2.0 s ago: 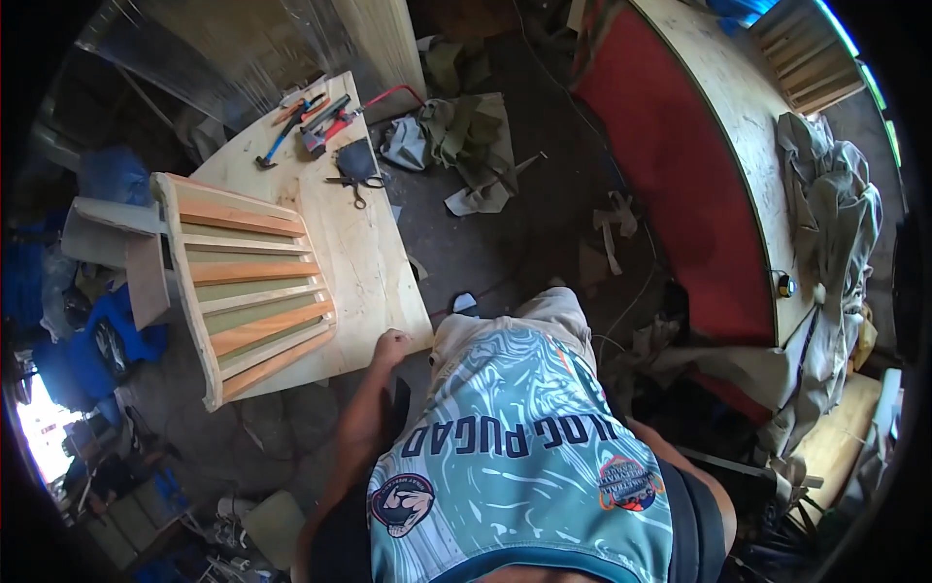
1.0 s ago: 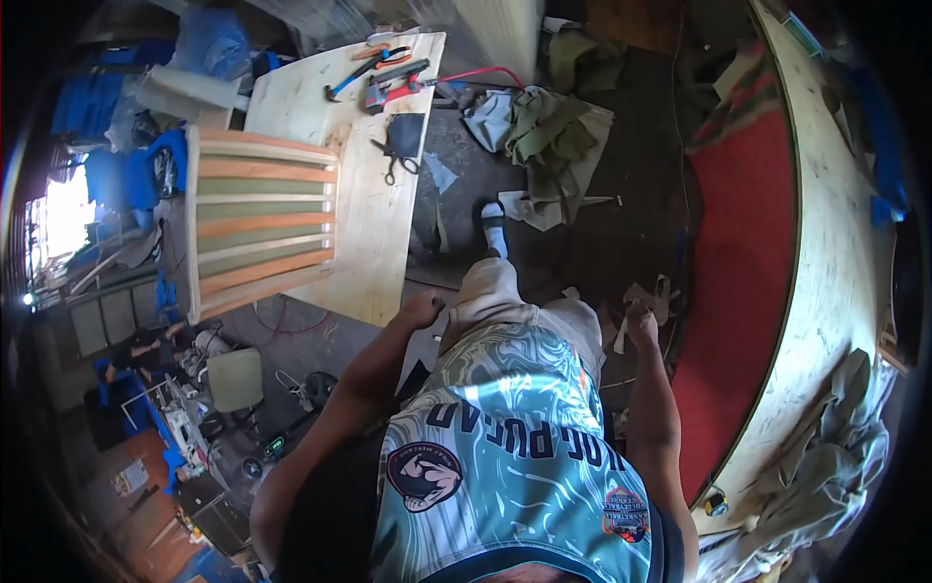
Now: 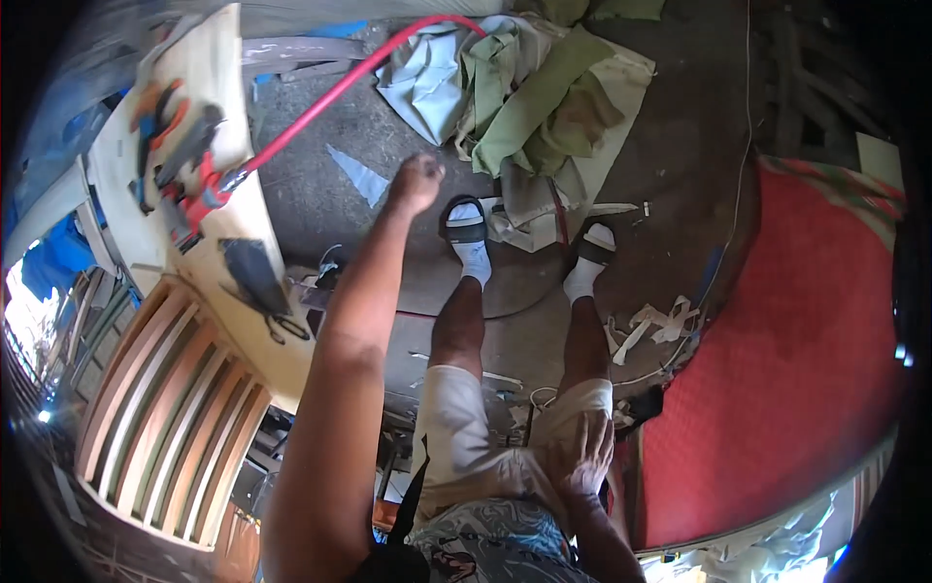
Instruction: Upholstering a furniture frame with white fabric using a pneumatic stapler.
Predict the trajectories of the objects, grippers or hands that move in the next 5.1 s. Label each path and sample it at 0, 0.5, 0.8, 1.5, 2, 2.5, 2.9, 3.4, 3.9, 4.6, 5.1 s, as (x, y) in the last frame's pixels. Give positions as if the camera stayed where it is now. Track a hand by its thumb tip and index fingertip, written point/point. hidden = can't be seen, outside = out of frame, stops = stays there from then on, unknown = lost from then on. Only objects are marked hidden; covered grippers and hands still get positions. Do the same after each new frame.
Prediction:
white fabric piece: (422, 80) (433, 76) (458, 145) (433, 429) (487, 536) outside outside outside outside outside outside
left hand: (442, 169)/(433, 163) (429, 109)/(427, 108) (445, 272)/(453, 256) (485, 477)/(478, 466) (476, 564)/(471, 561) (434, 578)/(428, 575) outside outside outside outside outside
right hand: (554, 447)/(587, 415) (550, 443)/(577, 413) (561, 435)/(587, 405) (687, 377)/(688, 366) (516, 492)/(496, 484) outside outside outside outside outside outside

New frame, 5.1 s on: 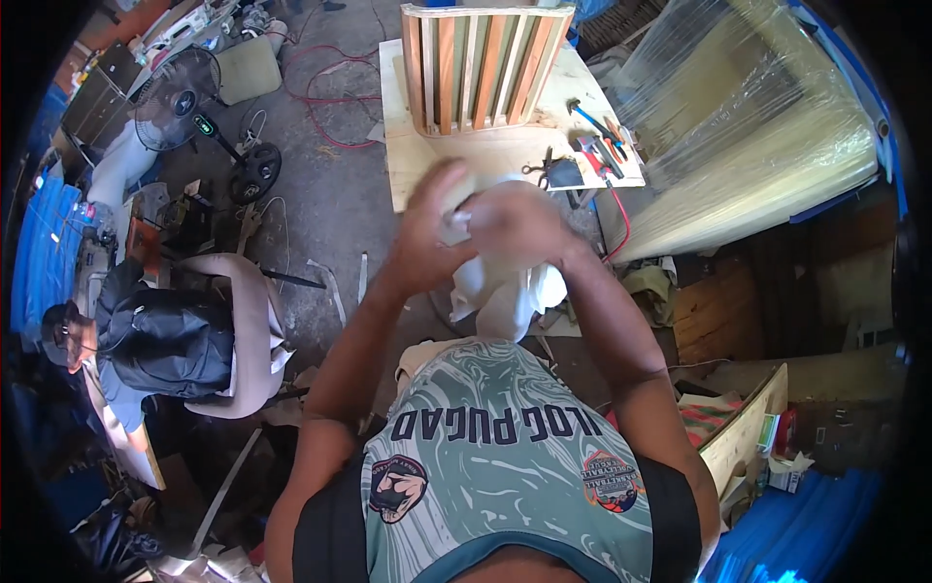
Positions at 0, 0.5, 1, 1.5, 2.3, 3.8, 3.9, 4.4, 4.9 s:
white fabric piece: (502, 284) (495, 234) (489, 263) (485, 271) (507, 271) (662, 108) (686, 117) (749, 110) (649, 83)
left hand: (483, 234)/(463, 181) (442, 200)/(438, 187) (465, 214)/(444, 200) (475, 228)/(458, 213) (460, 233)/(465, 217) outside outside outside (631, 14)/outside
right hand: (470, 222)/(462, 214) (440, 307)/(445, 288) (523, 232)/(524, 224) (477, 234)/(482, 224) (552, 225)/(553, 218) unknown

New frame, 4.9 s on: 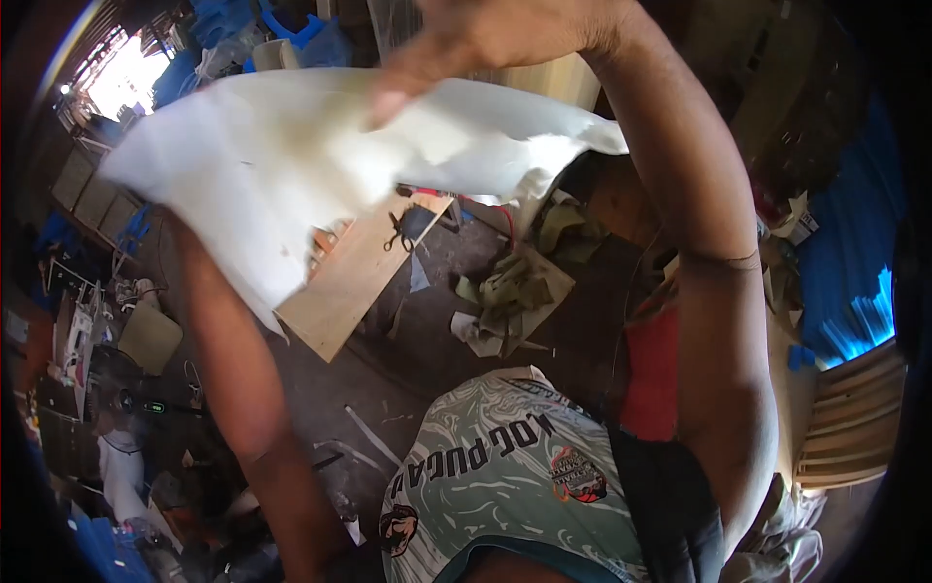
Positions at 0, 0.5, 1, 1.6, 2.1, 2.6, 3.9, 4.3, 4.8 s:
white fabric piece: (328, 153) (362, 219) (329, 217) (379, 270) (340, 266) (272, 273) (307, 211) (298, 215) (279, 216)
left hand: (265, 135)/(246, 114) (146, 327)/(155, 335) (176, 389)/(175, 380) (235, 414)/(235, 406) (198, 371)/(198, 365) (173, 305)/(180, 303) (197, 271)/(200, 262) (195, 245)/(199, 231) (198, 287)/(211, 256)
right hand: (370, 114)/outside (470, 162)/(470, 147) (416, 43)/(423, 25) (515, 207)/(502, 197) (415, 123)/(415, 118) (375, 270)/(377, 254) (329, 93)/(324, 92) (314, 97)/(313, 103) (352, 111)/(347, 115)

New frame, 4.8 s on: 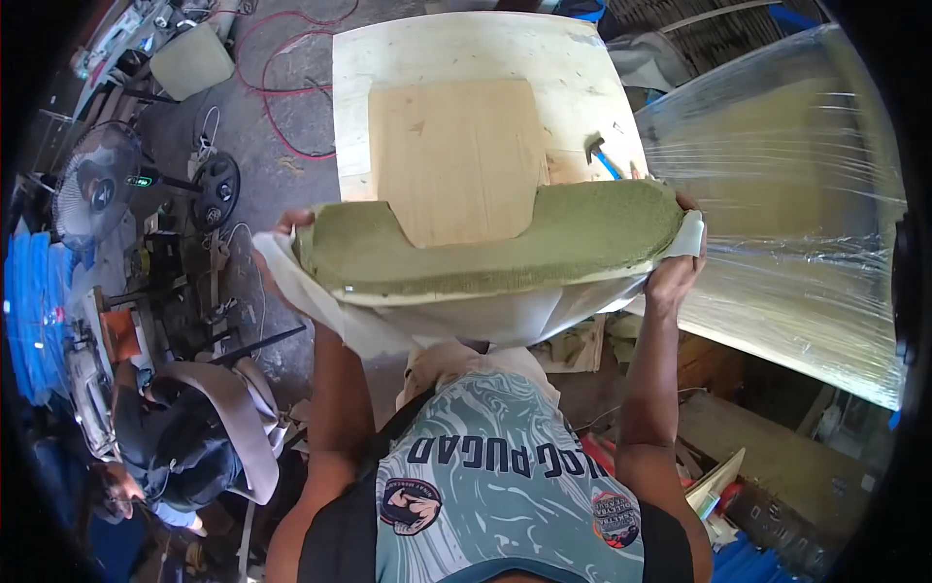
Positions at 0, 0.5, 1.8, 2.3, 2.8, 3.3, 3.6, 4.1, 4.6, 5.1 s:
white fabric piece: (473, 318) (504, 350) (456, 395) (460, 356) (426, 328) (495, 298) (538, 303) (596, 232) (669, 200) (666, 196)
left hand: (243, 264)/(291, 223) (290, 403)/(278, 391) (236, 361)/(224, 341) (191, 336)/(184, 320) (188, 271)/(188, 250) (267, 147)/(284, 139) (326, 133)/(320, 142) (525, 127)/(494, 129) (662, 198)/(659, 186) (661, 164)/(648, 165)
right hand: (692, 217)/(679, 193) (656, 347)/(651, 326) (689, 308)/(691, 289) (711, 258)/(710, 242) (722, 220)/(722, 208) (697, 157)/(696, 152) (635, 118)/(623, 112) (621, 109)/(591, 102) (596, 250)/(590, 226) (599, 173)/(600, 163)

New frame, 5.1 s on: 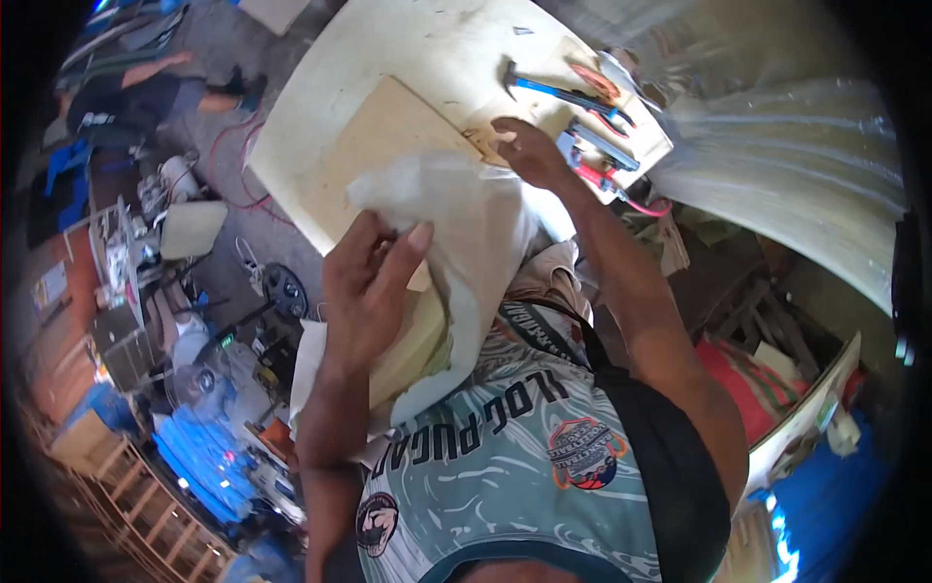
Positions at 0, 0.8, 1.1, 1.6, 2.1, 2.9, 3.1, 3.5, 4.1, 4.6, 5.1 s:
white fabric piece: (466, 255) (473, 316) (504, 308) (526, 263) (508, 251) (463, 351) (463, 353) (461, 351) (458, 346) (355, 442) (394, 392)
red and grey pneumatic stapler: (597, 157) (597, 157) (597, 157) (597, 157) (591, 152) (602, 194) (657, 170) (613, 276) (612, 268) (618, 184) (606, 248)
left hand: (421, 229)/(408, 246) (398, 283)/(388, 262) (466, 314)/(459, 302) (513, 307)/(493, 293) (493, 287)/(481, 273) (467, 263)/(466, 258) (468, 260)/(470, 253) (468, 244)/(471, 242) (463, 241)/(468, 231) (239, 431)/(235, 418) (319, 427)/(286, 406)
right hand: (493, 144)/(495, 122) (534, 191)/(514, 170) (561, 177)/(536, 132) (493, 169)/(463, 130) (568, 174)/(577, 146) (595, 210)/(612, 201) (652, 191)/(661, 178) (619, 394)/(620, 332) (602, 379)/(615, 305) (607, 215)/(622, 225) (580, 249)/(595, 251)

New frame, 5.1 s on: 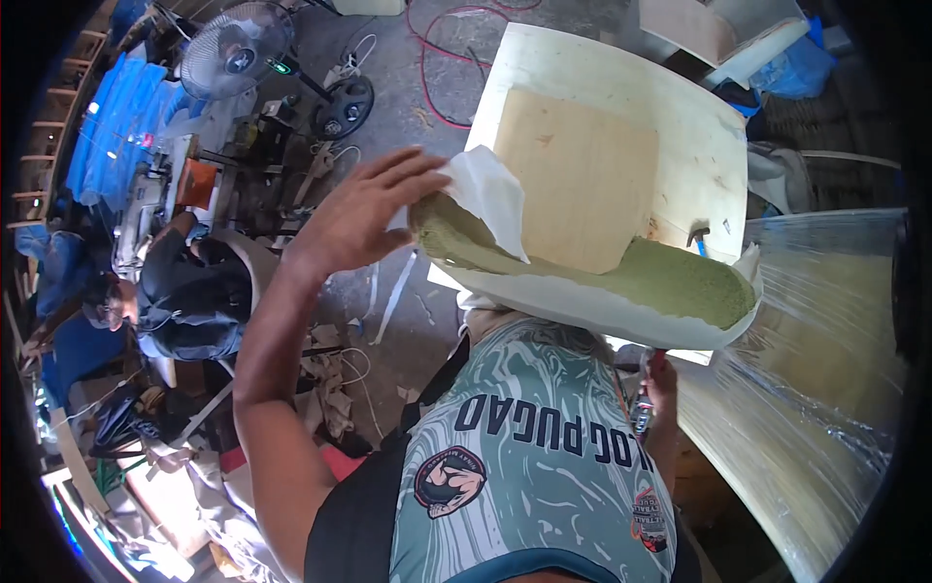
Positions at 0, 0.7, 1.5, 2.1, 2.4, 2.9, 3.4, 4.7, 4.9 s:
white fabric piece: (561, 303) (544, 328) (495, 317) (483, 305) (490, 307) (514, 327) (498, 327) (510, 334) (516, 322)
red and grey pneumatic stapler: (651, 372) (579, 400) (506, 421) (478, 412) (463, 407) (442, 400) (445, 381) (468, 431) (517, 452)
left hand: (406, 231)/(446, 173) (423, 206)/(431, 184) (418, 204)/(420, 198) (426, 196)/(444, 242) (442, 196)/(470, 191) (444, 197)/(439, 175) (374, 223)/(362, 212) (389, 242)/(390, 227) (397, 217)/(401, 201)
right hand: (648, 356)/(647, 366) (558, 419)/(566, 428) (482, 424)/(491, 435) (417, 414)/(420, 424) (418, 413)/(419, 423) (415, 402)/(417, 409) (419, 382)/(423, 394) (457, 423)/(450, 425) (487, 447)/(502, 444)

